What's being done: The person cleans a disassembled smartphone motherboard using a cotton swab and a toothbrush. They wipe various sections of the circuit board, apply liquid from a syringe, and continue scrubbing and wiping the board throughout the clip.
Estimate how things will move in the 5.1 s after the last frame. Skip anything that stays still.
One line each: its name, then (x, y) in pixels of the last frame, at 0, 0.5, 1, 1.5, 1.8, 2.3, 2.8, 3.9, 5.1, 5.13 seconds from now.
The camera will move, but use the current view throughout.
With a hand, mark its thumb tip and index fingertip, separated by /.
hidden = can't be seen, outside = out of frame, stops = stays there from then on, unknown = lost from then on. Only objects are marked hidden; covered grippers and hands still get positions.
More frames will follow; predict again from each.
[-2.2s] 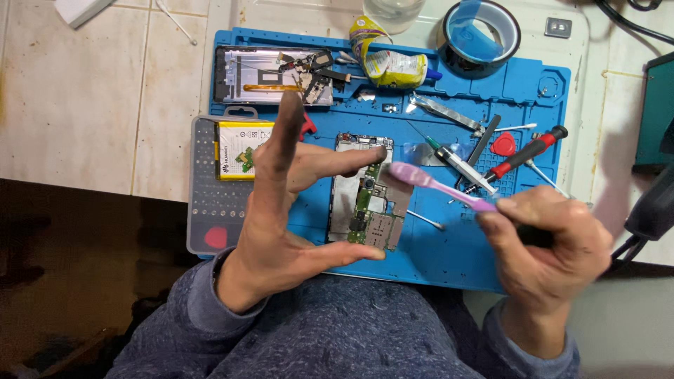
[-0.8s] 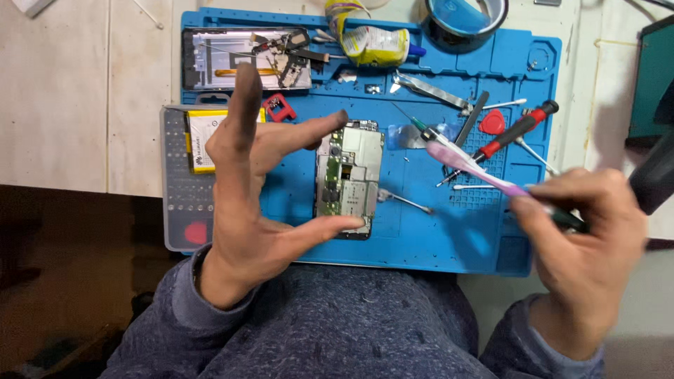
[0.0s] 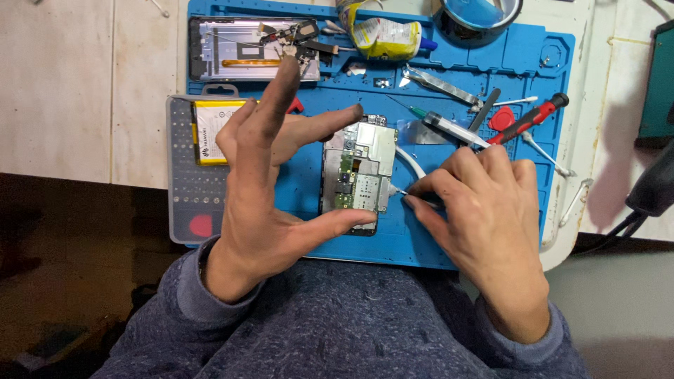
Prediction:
smartphone motherboard: (363, 171) (366, 172) (368, 177) (368, 177) (367, 178) (368, 178) (370, 184) (371, 182) (372, 189) (372, 189)
cotton swab with frayed tip: (408, 195) (425, 205) (414, 194) (399, 194) (398, 206) (398, 211) (402, 206) (365, 218) (383, 205) (386, 197)
left hand: (376, 228)/(287, 83) (382, 228)/(299, 91) (384, 237)/(306, 99) (380, 241)/(305, 100) (379, 240)/(303, 98) (376, 244)/(303, 96) (377, 251)/(307, 102) (381, 246)/(318, 116) (382, 255)/(320, 117) (382, 255)/(320, 118)
right hand: (407, 200)/(424, 191) (428, 210)/(429, 205) (441, 195)/(423, 196) (425, 200)/(421, 196) (429, 209)/(415, 198) (419, 216)/(418, 208) (420, 209)/(425, 200) (403, 228)/(401, 216) (414, 209)/(419, 204) (417, 205)/(423, 202)

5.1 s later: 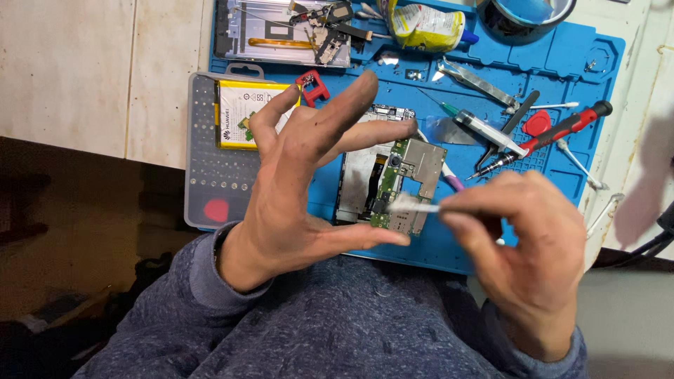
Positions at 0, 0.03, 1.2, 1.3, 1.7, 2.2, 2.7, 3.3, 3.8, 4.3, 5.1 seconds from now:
smartphone motherboard: (408, 186) (407, 186) (413, 200) (414, 200) (414, 200) (411, 202) (412, 202) (415, 203) (415, 204) (413, 201) (413, 199)
cotton swab with frayed tip: (434, 208) (439, 200) (461, 181) (461, 189) (478, 175) (484, 174) (458, 174) (445, 180) (460, 174) (439, 197) (422, 197)
left hand: (409, 256)/(360, 105) (409, 257)/(361, 106) (408, 266)/(371, 109) (406, 270)/(367, 105) (403, 269)/(363, 112) (400, 267)/(360, 113) (403, 262)/(366, 111) (399, 265)/(364, 102) (402, 265)/(371, 110) (403, 266)/(359, 119) (404, 264)/(372, 114)
right hand: (443, 210)/(448, 206) (446, 206)/(452, 203) (469, 182)/(486, 181) (467, 192)/(479, 187) (482, 178)/(498, 176) (482, 175)/(506, 174) (460, 174)/(478, 178) (455, 188)/(462, 180) (465, 175)/(475, 176) (447, 199)/(454, 197) (450, 205)/(430, 191)

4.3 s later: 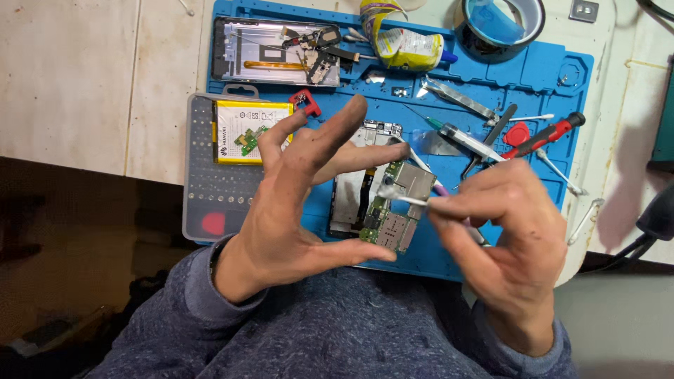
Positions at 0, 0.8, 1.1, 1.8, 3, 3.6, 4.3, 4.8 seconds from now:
smartphone motherboard: (398, 206) (398, 205) (396, 206) (392, 198) (374, 169) (379, 181) (385, 195) (388, 193)
pink toothbrush: (441, 192) (441, 192) (441, 192) (441, 192) (441, 198) (479, 228) (481, 232) (471, 241)
cotton swab with frayed tip: (420, 202) (406, 202) (407, 207) (433, 211) (426, 207) stops
left hand: (392, 269)/(345, 133) (393, 266)/(357, 128) (390, 267)/(355, 121) (390, 265)/(335, 124) (383, 226)/(317, 111) (390, 243)/(324, 115) (387, 264)/(330, 124) (390, 249)/(339, 126)
right hand: (432, 206)/(438, 203) (435, 210)/(416, 198) (437, 216)/(417, 209) (446, 231)/(443, 204) (440, 207)/(466, 203) (497, 236)/(517, 228) (494, 247)/(516, 233) (482, 253)/(503, 239)

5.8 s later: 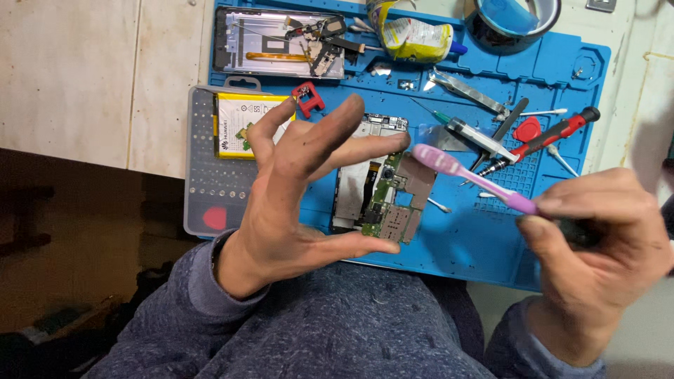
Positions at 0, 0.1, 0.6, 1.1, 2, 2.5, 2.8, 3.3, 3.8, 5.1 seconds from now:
smartphone motherboard: (399, 197) (401, 198) (398, 196) (400, 195) (400, 196) (398, 199) (397, 216) (394, 221) (393, 217) (378, 192)
pink toothbrush: (513, 199) (491, 210) (521, 201) (505, 228) (541, 213) (550, 194) (541, 198) (491, 231) (518, 212) (508, 188)
left hand: (399, 260)/(347, 117) (399, 260)/(352, 117) (394, 262)/(339, 118) (391, 260)/(338, 114) (390, 261)/(339, 113) (392, 263)/(340, 114) (396, 277)/(334, 121) (395, 281)/(333, 127) (398, 275)/(338, 130) (387, 244)/(303, 122)
right hand: (528, 211)/(559, 208) (502, 219)/(533, 213) (534, 211)/(563, 209) (515, 240)/(540, 228) (527, 224)/(557, 218) (559, 208)/(591, 205) (549, 209)/(583, 211) (501, 243)/(536, 238) (526, 227)/(560, 225) (518, 194)/(530, 197)

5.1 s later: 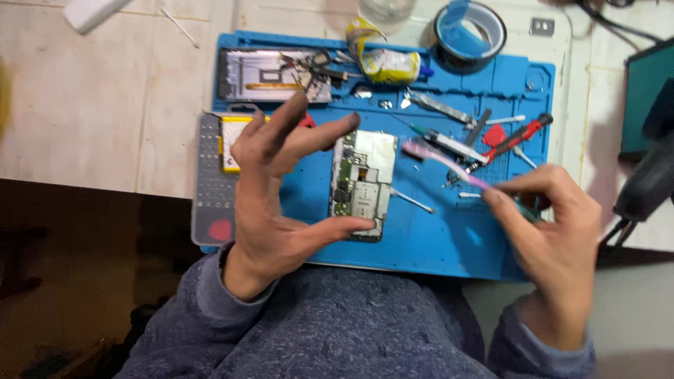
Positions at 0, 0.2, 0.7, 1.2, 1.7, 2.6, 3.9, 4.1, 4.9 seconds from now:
smartphone motherboard: (362, 177) (370, 176) (381, 174) (385, 174) (390, 171) (390, 181) (385, 190) (388, 190) (390, 196)
pink toothbrush: (479, 183) (464, 178) stops
white cotton swab: (473, 196) (473, 196) (473, 196) hidden hidden (499, 170) (401, 223) (404, 219) (418, 198)
left hand: (374, 226)/(299, 121) (372, 225)/(301, 113) (379, 229)/(328, 106) (382, 228)/(338, 108) (387, 224)/(346, 107) (392, 234)/(355, 123) (396, 242)/(358, 136) (397, 245)/(361, 137) (396, 250)/(367, 140)
right hand: (489, 189)/(499, 190) (476, 185)/(486, 187) (535, 176)/(555, 206) (508, 201)/(520, 203) (503, 195)/(519, 200) (500, 212)/(491, 188) (401, 223)/(408, 210) (403, 217)/(414, 209) (419, 197)/(430, 187)

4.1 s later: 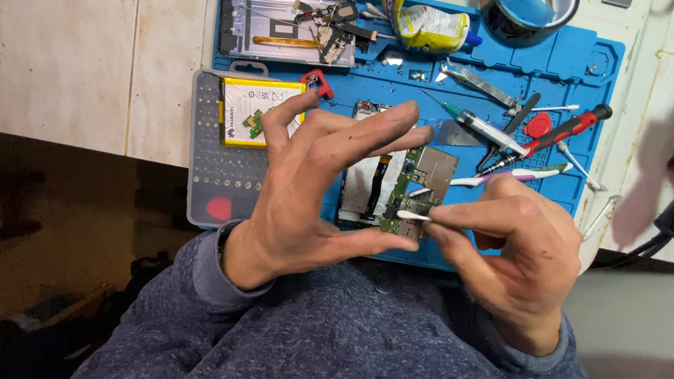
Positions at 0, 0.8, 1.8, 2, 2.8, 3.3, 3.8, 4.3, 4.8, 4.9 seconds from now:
smartphone motherboard: (419, 193) (422, 201) (424, 208) (424, 207) (427, 210) (420, 201) (474, 195) (428, 209) (417, 208) (416, 208)
white cotton swab: (427, 218) (445, 195) (450, 194) (456, 193) (451, 190) (485, 236) (538, 209) (479, 198) (469, 222) (458, 228)
left hand: (420, 254)/(395, 125) (419, 261)/(403, 130) (419, 265)/(408, 133) (417, 268)/(407, 134) (419, 269)/(409, 134) (415, 267)/(391, 108) (418, 270)/(412, 132) (423, 272)/(426, 151) (418, 275)/(414, 149) (418, 276)/(413, 150)
right hand: (427, 218)/(442, 211) (449, 196)/(463, 186) (448, 189)/(466, 185) (456, 190)/(473, 184) (452, 192)/(467, 185) (443, 200)/(453, 200) (487, 214)/(517, 219) (454, 210)/(436, 187) (478, 231)/(466, 216) (451, 235)/(455, 218)

